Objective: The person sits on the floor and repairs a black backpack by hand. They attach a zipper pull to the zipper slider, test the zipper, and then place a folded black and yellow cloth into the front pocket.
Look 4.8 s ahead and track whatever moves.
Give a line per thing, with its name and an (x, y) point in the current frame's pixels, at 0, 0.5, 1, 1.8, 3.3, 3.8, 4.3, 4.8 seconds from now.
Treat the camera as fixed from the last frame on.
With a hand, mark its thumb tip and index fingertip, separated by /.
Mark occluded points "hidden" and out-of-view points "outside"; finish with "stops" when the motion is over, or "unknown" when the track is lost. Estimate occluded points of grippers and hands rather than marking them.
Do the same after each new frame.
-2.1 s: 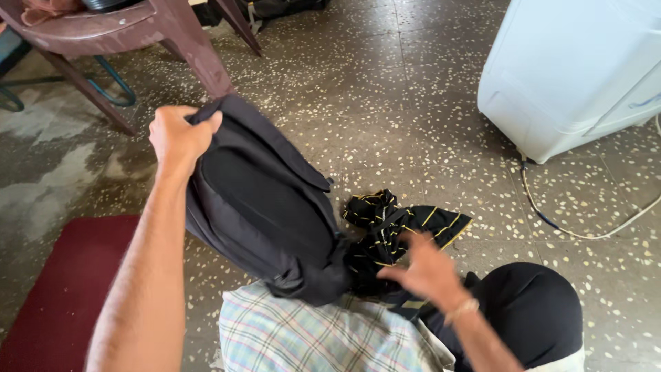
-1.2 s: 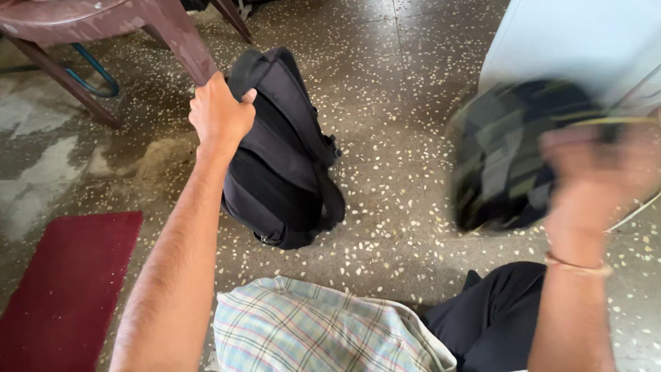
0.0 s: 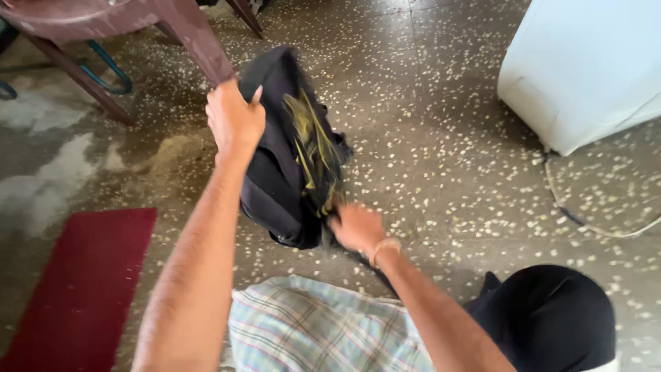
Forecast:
black backpack: (284, 153) (287, 153) (276, 161) (272, 110) (321, 116) (311, 130) (247, 138) (302, 146)
black cloth with yellow stripes: (315, 160) (644, 127) (371, 240) (417, 224) (422, 199) (462, 203) (499, 206) (403, 248)
left hand: (257, 94)/(237, 92) (247, 94)/(232, 96) (231, 107)/(216, 108) (227, 30)/(198, 15) (277, 36)/outside (252, 33)/(260, 25) outside (198, 15)/(207, 22)
right hand: (335, 222)/(344, 212) outside/(656, 89) (382, 212)/(385, 216) (455, 216)/(448, 204) (473, 181)/(479, 190) (551, 131)/(557, 127) (562, 201)/(577, 200) (410, 236)/(404, 218)

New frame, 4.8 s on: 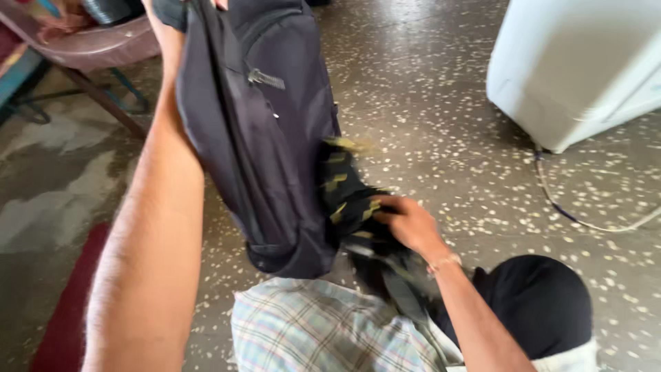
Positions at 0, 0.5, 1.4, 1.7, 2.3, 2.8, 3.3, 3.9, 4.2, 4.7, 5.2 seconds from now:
black backpack: (263, 129) (254, 103) (304, 182) (347, 197) (322, 189) (320, 187) (316, 189) (315, 195) (314, 193) (314, 196) (312, 198)
black cloth with yellow stripes: (364, 222) (461, 220) (461, 220) (461, 220) (442, 216) (440, 214) (435, 216) (427, 226) stops
left hand: (145, 5)/(155, 11) (180, 24)/(190, 24) (192, 147)/(185, 147) (318, 176)/(313, 175) (361, 163)/(339, 157) (361, 159)/(338, 157) (353, 155)/(336, 164) (353, 154)/(337, 167) (352, 154)/(339, 168) (356, 162)/(345, 167) (348, 161)/(343, 170)
right hand: (376, 213)/(372, 196) (401, 213)/(387, 215) (426, 202)/(418, 194) (393, 205)/(400, 194) (402, 252)/(411, 250) (427, 247)/(429, 246) (404, 246)/(419, 238) (356, 251)/(337, 233) (369, 262)/(351, 241) (352, 262)/(329, 233) (342, 270)/(337, 239)

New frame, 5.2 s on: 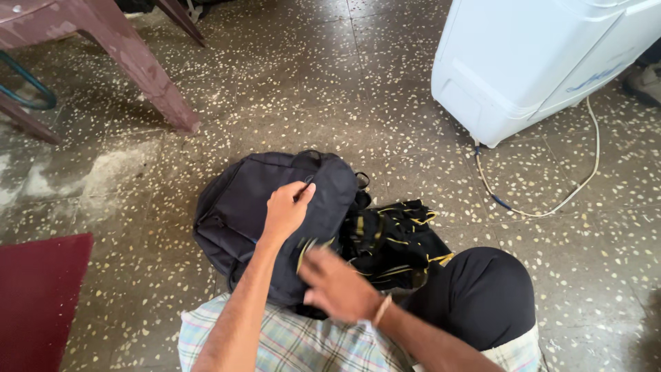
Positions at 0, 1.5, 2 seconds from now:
left hand: (311, 186)/(305, 194) (321, 209)/(316, 212) (222, 243)/(205, 271)
right hand: (310, 299)/(303, 267) (340, 273)/(344, 286) (307, 266)/(314, 259)

